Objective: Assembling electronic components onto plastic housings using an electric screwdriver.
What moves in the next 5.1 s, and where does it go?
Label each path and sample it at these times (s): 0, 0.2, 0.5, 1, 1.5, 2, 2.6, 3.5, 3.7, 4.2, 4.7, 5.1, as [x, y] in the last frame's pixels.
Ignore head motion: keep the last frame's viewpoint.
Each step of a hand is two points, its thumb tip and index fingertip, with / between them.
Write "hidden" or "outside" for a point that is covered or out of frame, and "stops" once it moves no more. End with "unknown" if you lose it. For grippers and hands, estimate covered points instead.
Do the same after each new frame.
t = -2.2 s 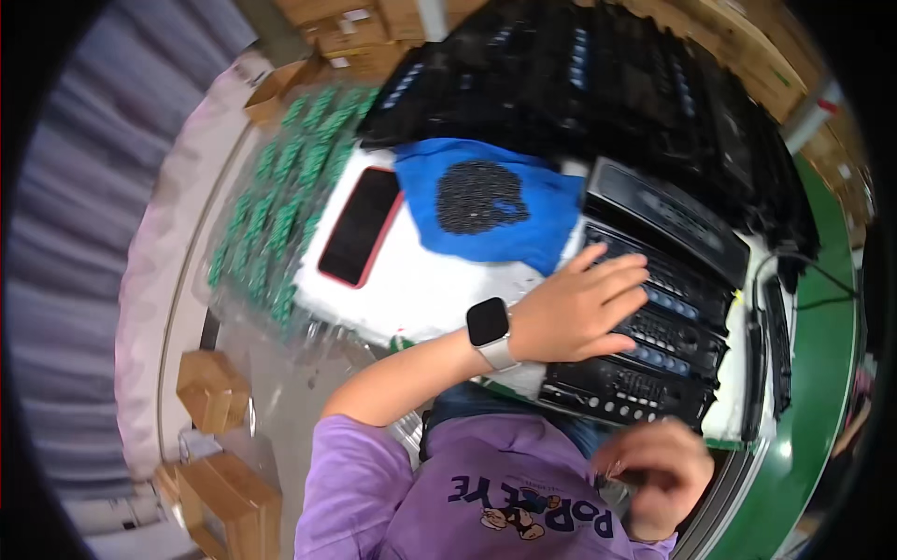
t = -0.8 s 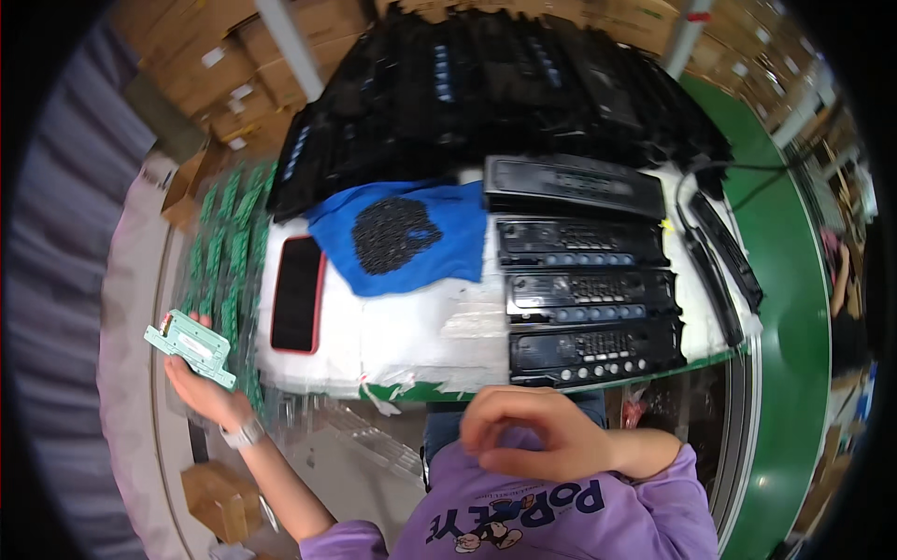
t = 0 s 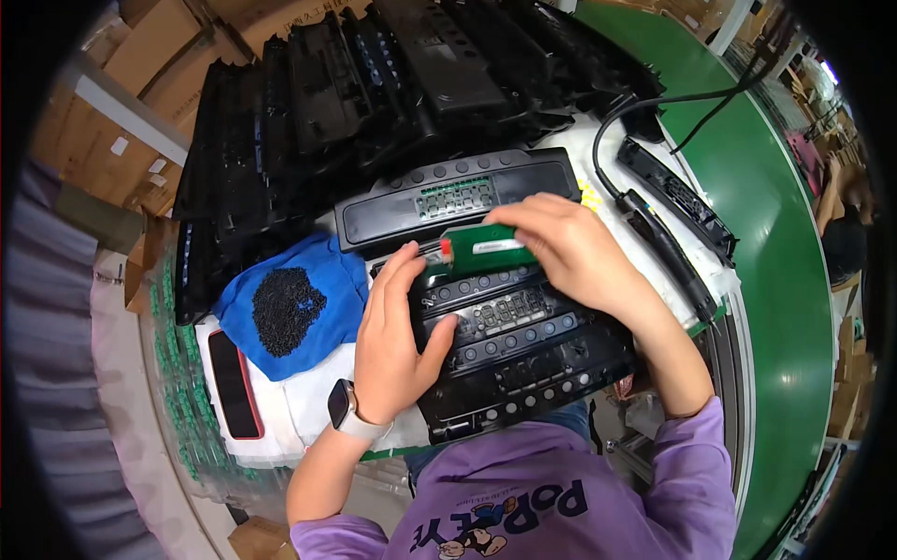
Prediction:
green circuit board: [486, 249] [480, 270] [471, 270] [482, 262] stops
green circuit board: hidden hidden hidden hidden hidden [186, 407] [180, 376] [524, 305] [515, 305] [503, 325] stops
left hand: [444, 315]/[418, 260] [429, 315]/[420, 275] [425, 315]/[435, 287] [429, 312]/[442, 282] [337, 342]/[332, 323] [209, 400]/[205, 408] [167, 405]/[178, 397] [451, 383]/[436, 350] [459, 381]/[445, 341] [453, 368]/[453, 343] [459, 366]/[459, 350] [384, 340]/[380, 330]
right hand: [530, 233]/[505, 214] [520, 253]/[491, 235] [522, 267]/[493, 234] [541, 275]/[531, 256] [561, 241]/[550, 220] [585, 227]/[580, 212] [470, 410]/[464, 404] [567, 325]/[556, 293] [558, 292]/[531, 270] [537, 317]/[516, 287] [524, 327]/[513, 280] [538, 318]/[539, 253]

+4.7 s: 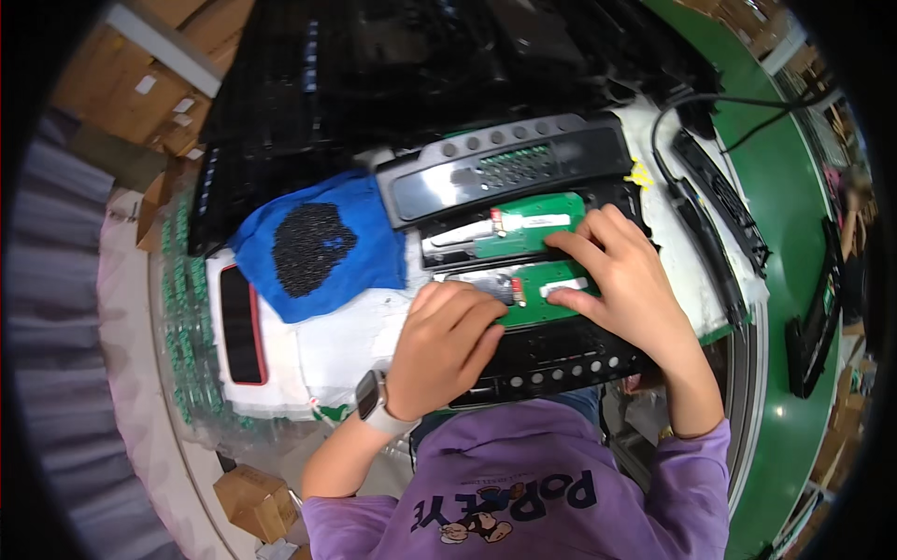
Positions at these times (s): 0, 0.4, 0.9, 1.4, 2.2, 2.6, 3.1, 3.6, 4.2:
black electric screwdriver: [708, 251] [708, 251] [701, 232] [752, 257] [733, 55] [713, 78] [641, 60] [602, 79] [594, 73]
left hand: [497, 329]/[501, 312] [424, 290]/[421, 278] [296, 231]/[293, 234] [304, 211]/[323, 209] [503, 230]/[516, 229] [501, 238]/[509, 226] [469, 218]/[478, 209] [481, 218]/[480, 208] [483, 217]/[485, 213]
right hand: [569, 297]/[567, 246] [586, 290]/[599, 222] [693, 252]/[714, 228] [748, 253]/[742, 233] unknown

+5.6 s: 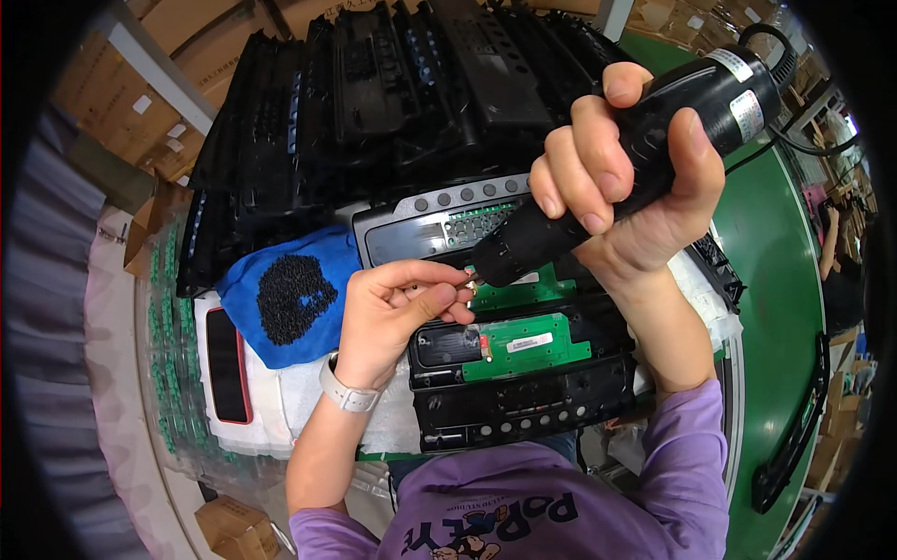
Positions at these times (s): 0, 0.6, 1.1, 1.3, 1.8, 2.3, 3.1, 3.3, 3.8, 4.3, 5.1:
black electric screwdriver: [631, 165] [608, 173] [606, 169] [616, 150] [587, 157] [600, 155] [626, 179] [613, 169] [589, 185] [567, 203] [670, 191]
left hand: [452, 289]/[460, 274] [456, 308]/[460, 288] [471, 300]/[467, 271] [444, 275]/[456, 266] [438, 268]/[455, 276] [458, 276]/[461, 278] [470, 297]/[468, 298] [465, 289]/[469, 287] [415, 267]/[429, 264] [424, 262]/[444, 262] [467, 293]/[462, 285]
right hand: [698, 112]/[618, 79] [651, 101]/[591, 94] [632, 102]/[594, 108] [551, 172]/[538, 147] [498, 203]/[514, 175] [523, 198]/[520, 167] [668, 122]/[611, 108] [622, 126]/[568, 123] [503, 247]/[504, 196] [474, 276]/[484, 233] [760, 170]/[673, 121]

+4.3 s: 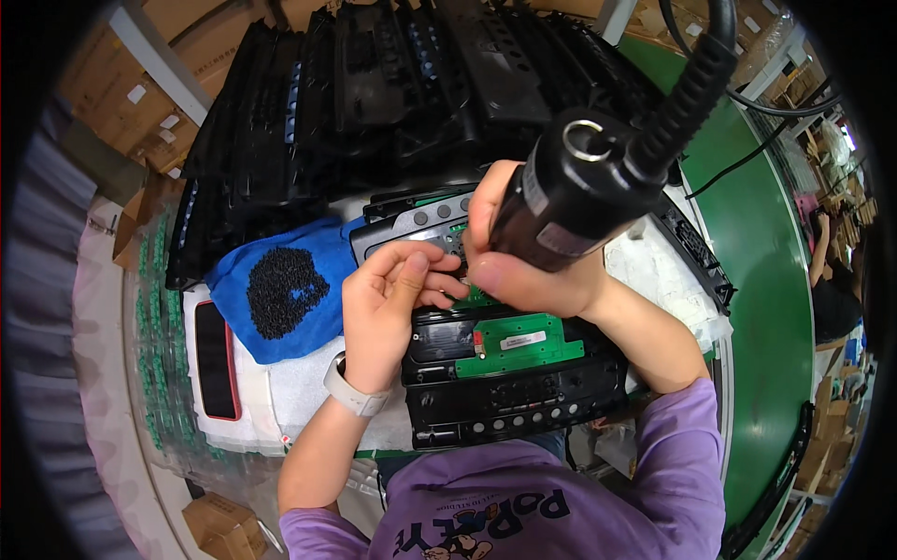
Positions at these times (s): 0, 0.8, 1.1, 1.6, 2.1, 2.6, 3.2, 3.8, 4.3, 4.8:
black electric screwdriver: [568, 199] [671, 189] [671, 191] [644, 193] [637, 164] [618, 163] [663, 208] [655, 214] [733, 230] [708, 229]
left hand: [419, 257]/[438, 257] [462, 289]/[457, 280] [471, 302]/[470, 300] [488, 319]/[485, 290] [498, 332]/[487, 297] [490, 327]/[486, 301] [280, 285]/[266, 283] [268, 267]/[276, 263] [423, 281]/[439, 287] [447, 302]/[458, 294]
right hand: [472, 270]/[483, 227] [758, 172]/[677, 122] [754, 185]/[668, 130] [681, 146]/[630, 128] [586, 170]/[579, 151] [553, 185]/[561, 174] [683, 224]/[627, 176] [642, 239]/[601, 184] [792, 254]/[704, 155] [776, 244]/[692, 153]

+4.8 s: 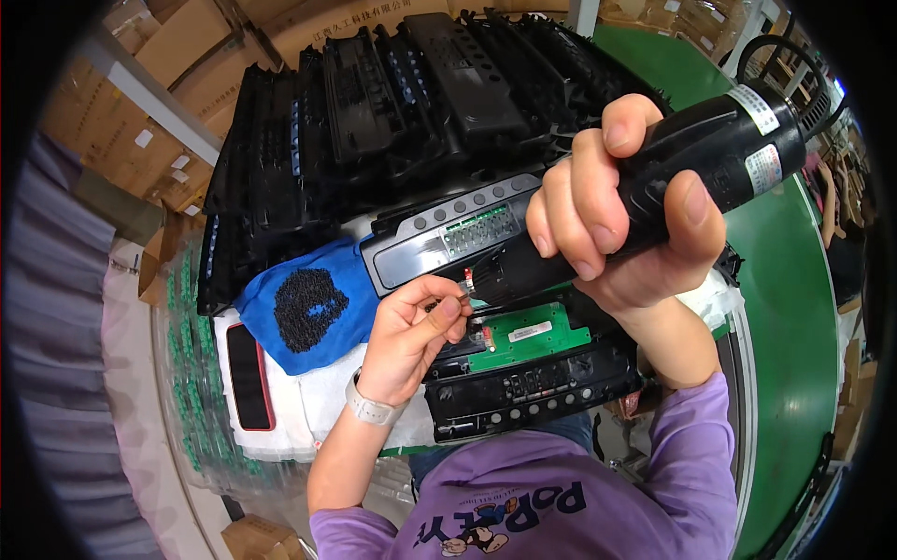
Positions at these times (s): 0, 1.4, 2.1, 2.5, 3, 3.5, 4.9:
black electric screwdriver: [642, 193] [552, 288] [641, 224] [632, 220] [633, 223] [625, 180] [655, 236]
left hand: [451, 300]/[461, 292] [454, 300]/[454, 287] [457, 297]/[459, 289] [468, 312]/[467, 302] [470, 312]/[479, 308] [412, 285]/[436, 278] [461, 308]/[475, 305]
right hand: [716, 193]/[616, 129] [470, 347]/[463, 305] [676, 241]/[612, 191] [698, 190]/[633, 164] [680, 192]/[626, 169] [580, 209]/[568, 189] [722, 239]/[658, 184]

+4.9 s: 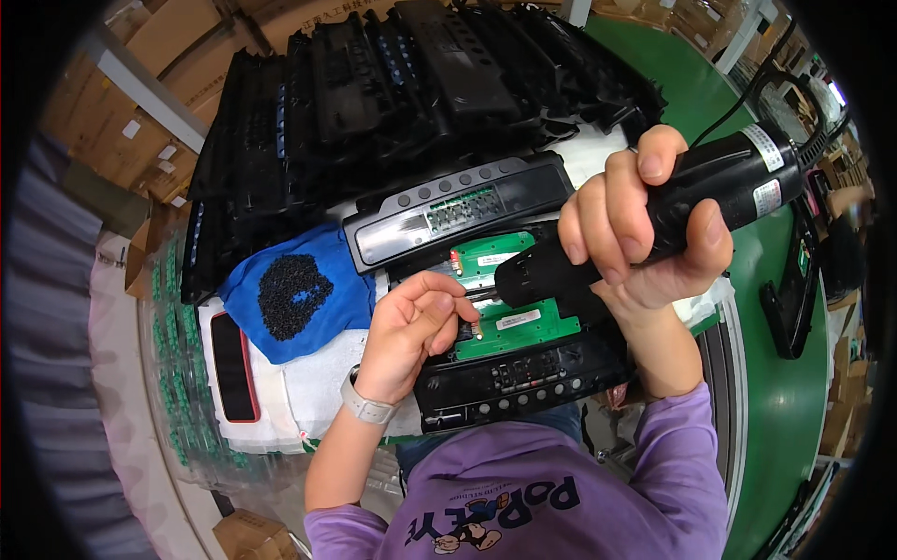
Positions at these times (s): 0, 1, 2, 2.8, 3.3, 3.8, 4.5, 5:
black electric screwdriver: [652, 213] [643, 225] [629, 217] [657, 235] [646, 231] [657, 202] [651, 180] [658, 187]
left hand: [449, 292]/[463, 289] [459, 310]/[465, 312] [423, 283]/[437, 281] [415, 276]/[427, 273] [467, 318]/[469, 310] [463, 308]/[462, 293] [401, 271]/[420, 271] [428, 281]/[444, 297]
right hand: [720, 217]/[655, 160] [710, 228]/[642, 174] [557, 272]/[560, 221] [679, 284]/[622, 200] [745, 237]/[649, 182] [724, 176]/[644, 149] [600, 218]/[589, 192] [623, 223]/[593, 184]

